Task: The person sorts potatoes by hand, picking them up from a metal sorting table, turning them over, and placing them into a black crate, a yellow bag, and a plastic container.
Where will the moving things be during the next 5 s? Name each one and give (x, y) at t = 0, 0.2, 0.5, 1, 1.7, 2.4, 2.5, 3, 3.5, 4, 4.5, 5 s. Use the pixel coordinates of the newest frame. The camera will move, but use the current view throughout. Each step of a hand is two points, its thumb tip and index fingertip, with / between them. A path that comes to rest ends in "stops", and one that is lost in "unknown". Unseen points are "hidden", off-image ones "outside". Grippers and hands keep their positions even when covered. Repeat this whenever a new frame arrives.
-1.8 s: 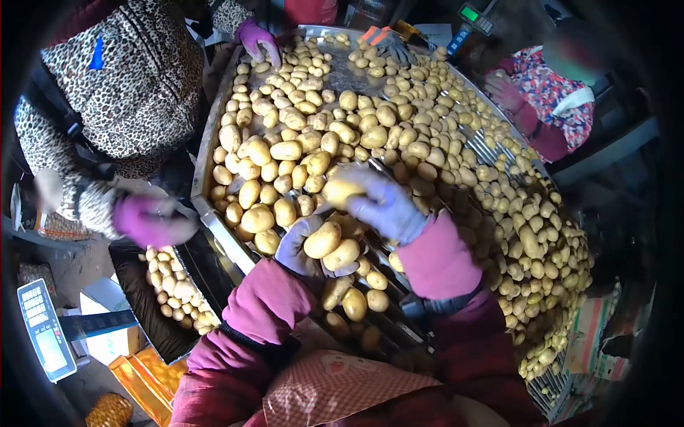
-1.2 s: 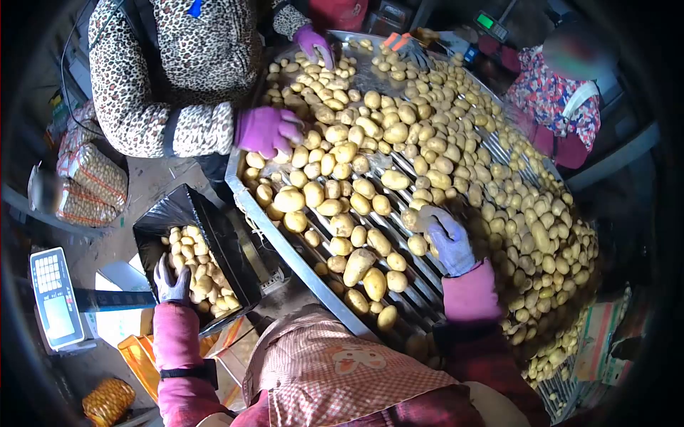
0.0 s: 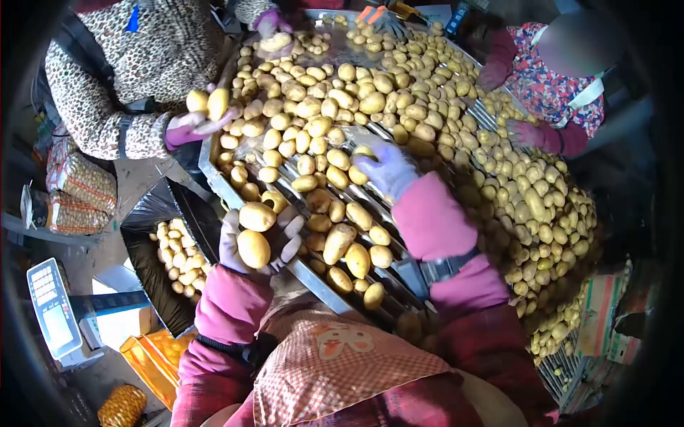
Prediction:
pair of yellow potatoes: (255, 233) (256, 236) (245, 254) (263, 340) hidden hidden hidden hidden hidden hidden hidden hidden
oval yellow potato: (363, 156) (290, 240) (277, 311) hidden hidden hidden hidden hidden hidden hidden hidden hidden
long blemished potato: (339, 243) (339, 243) (334, 239) (339, 239) (334, 239) (192, 359) (191, 365) (223, 395) hidden hidden hidden hidden
knobby potato: hidden hidden hidden hidden hidden hidden hidden hidden hidden (339, 238) (313, 257) (287, 293)
pale lumpy potato: hidden hidden hidden hidden hidden hidden hidden hidden hidden hidden (384, 193) (296, 256)
left hand: (230, 210)/(273, 203) (233, 206)/(275, 198) (222, 227)/(265, 226) (241, 320)/(267, 315) (203, 341)/(229, 321) (172, 344)/(190, 326) (172, 351)/(190, 331) (202, 376)/(200, 370) (250, 312)/(261, 290) (312, 249)/(340, 222) (291, 236)/(327, 239) (274, 259)/(313, 254)
right hand: (351, 163)/(351, 141) (328, 201)/(323, 176) (340, 259)/(336, 228) (331, 254)/(340, 222) (322, 254)/(334, 217) (289, 288)/(280, 253) (290, 287)/(281, 252) (287, 290)/(284, 253) (360, 231)/(357, 208) (384, 209)/(386, 182) (385, 195)/(384, 183) (324, 275)/(291, 239)

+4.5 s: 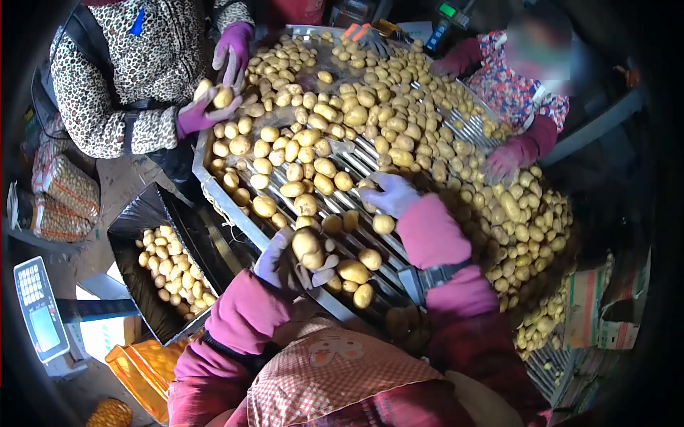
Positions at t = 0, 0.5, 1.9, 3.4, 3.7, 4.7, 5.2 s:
knobby potato: (308, 248) (285, 279) (172, 386) hidden hidden hidden hidden
pale lumpy potato: (369, 194) (296, 240) hidden hidden hidden hidden hidden
handful of large potatoes: hidden hidden hidden hidden (372, 225) (357, 216) (340, 225)
left hand: (287, 227)/(321, 231) (274, 244)/(310, 242) (154, 386)/(163, 373) (361, 282)/(358, 259) (369, 220)/(382, 226) (337, 191)/(358, 189) (338, 194)/(359, 192)
right hand: (370, 196)/(368, 186) (321, 258)/(291, 223) (276, 272)/(268, 258) (370, 237)/(359, 214) (385, 215)/(396, 196) (374, 217)/(384, 188) (375, 210)/(379, 182)

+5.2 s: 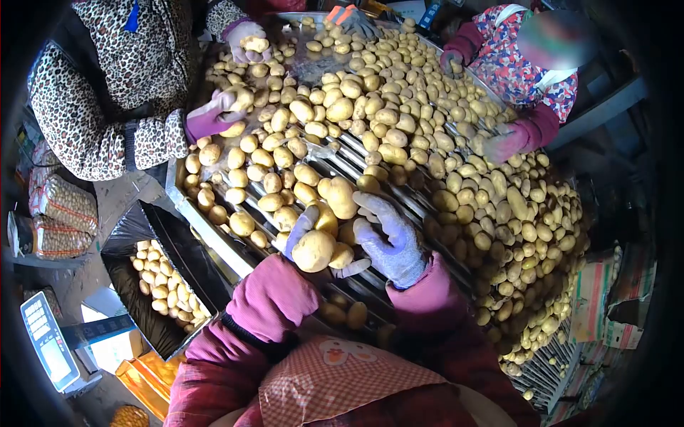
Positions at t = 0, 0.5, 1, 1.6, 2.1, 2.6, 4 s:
handful of large potatoes: (322, 243) (332, 245) (329, 244) (204, 319) hidden hidden hidden
large oval potato: hidden (344, 197) (367, 222) (220, 289) hidden hidden hidden
left hand: (316, 209)/(342, 203) (313, 230)/(332, 221) (278, 283)/(287, 272) (200, 332)/(203, 326) (134, 324)/(144, 316) (263, 340)/(291, 327) (306, 356)/(325, 333)
right hand: (357, 229)/(360, 198) (351, 205)/(351, 187) (386, 214)/(372, 205) (326, 254)/(318, 235) (386, 291)/(378, 288) (382, 308)/(381, 306) (377, 295)/(364, 284)

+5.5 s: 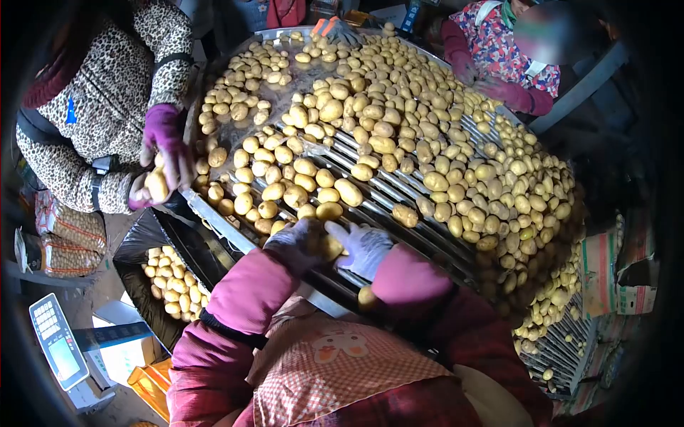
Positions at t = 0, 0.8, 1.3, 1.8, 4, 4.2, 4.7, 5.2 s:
handful of yellow potatoes: (323, 241) (307, 235) (306, 240) (296, 243) hidden hidden hidden hidden
left hand: (324, 255)/(317, 226) (281, 204)/(316, 207) (277, 213)/(321, 211) (277, 222)/(332, 221) (327, 259)/(323, 244) (330, 261)/(322, 245) (327, 256)/(316, 228) (330, 258)/(319, 226)
right hand: (339, 264)/(332, 224) (353, 208)/(338, 179) (334, 233)/(313, 209) (303, 201)/(285, 191) (449, 248)/(440, 249) (426, 298)/(408, 290) (417, 248)/(413, 244) (401, 102)/(408, 100)

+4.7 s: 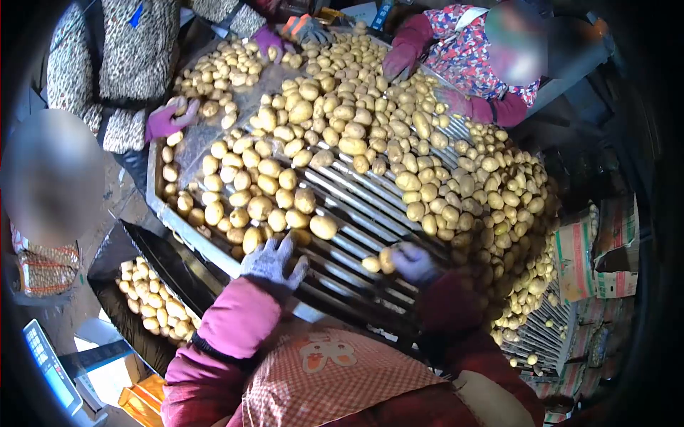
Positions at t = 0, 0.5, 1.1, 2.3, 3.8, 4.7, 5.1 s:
handful of large oval potatoes: hidden hidden hidden (341, 242) (320, 191) (297, 159) (281, 153)
left hand: (304, 264)/(291, 235) (307, 266)/(294, 233) (309, 267)/(290, 235) (330, 215)/(348, 222) (306, 168)/(323, 171) (279, 142)/(314, 149) (265, 138)/(308, 135)
right hand: (393, 249)/(389, 245) (373, 102)/(379, 100) (324, 178)/(316, 157) (396, 147)/(394, 141) (343, 121)/(349, 118) (325, 141)/(337, 127) (308, 132)/(311, 123)

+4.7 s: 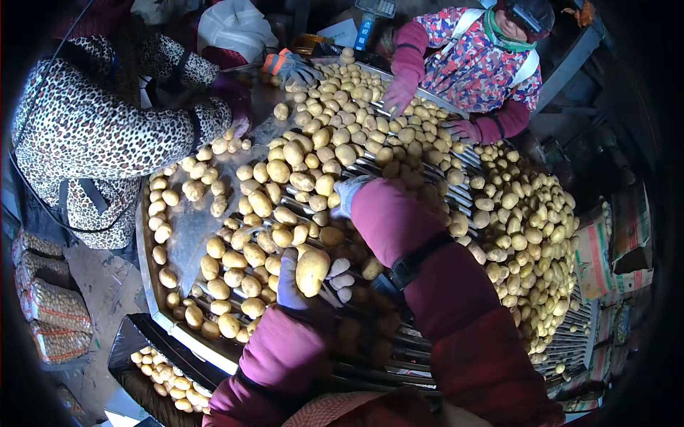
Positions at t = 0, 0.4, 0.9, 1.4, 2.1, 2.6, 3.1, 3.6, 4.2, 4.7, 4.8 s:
handful of large oval potatoes: (311, 271) (289, 261) (310, 260) (313, 259) (322, 257) (300, 272) (300, 272) (290, 273) (310, 275) (221, 421) outside
small yellow potato: hidden hidden hidden hidden hidden hidden hidden hidden (354, 251) (354, 329) (353, 344)
left hand: (285, 251)/(329, 255) (267, 245)/(317, 233) (277, 254)/(309, 229) (338, 266)/(330, 237) (272, 260)/(306, 228) (278, 254)/(298, 235) (288, 257)/(305, 244) (310, 316)/(310, 303) (335, 282)/(343, 261) (230, 425)/(224, 407) outside/(205, 425)
right hand: (334, 216)/(344, 193) (319, 237)/(318, 214) (445, 215)/(455, 199) (418, 183)/(421, 170) (384, 204)/(384, 188) (332, 249)/(328, 215) (347, 200)/(352, 193) (281, 205)/(271, 180) (338, 235)/(322, 227) (349, 337)/(334, 311) (346, 349)/(329, 333)

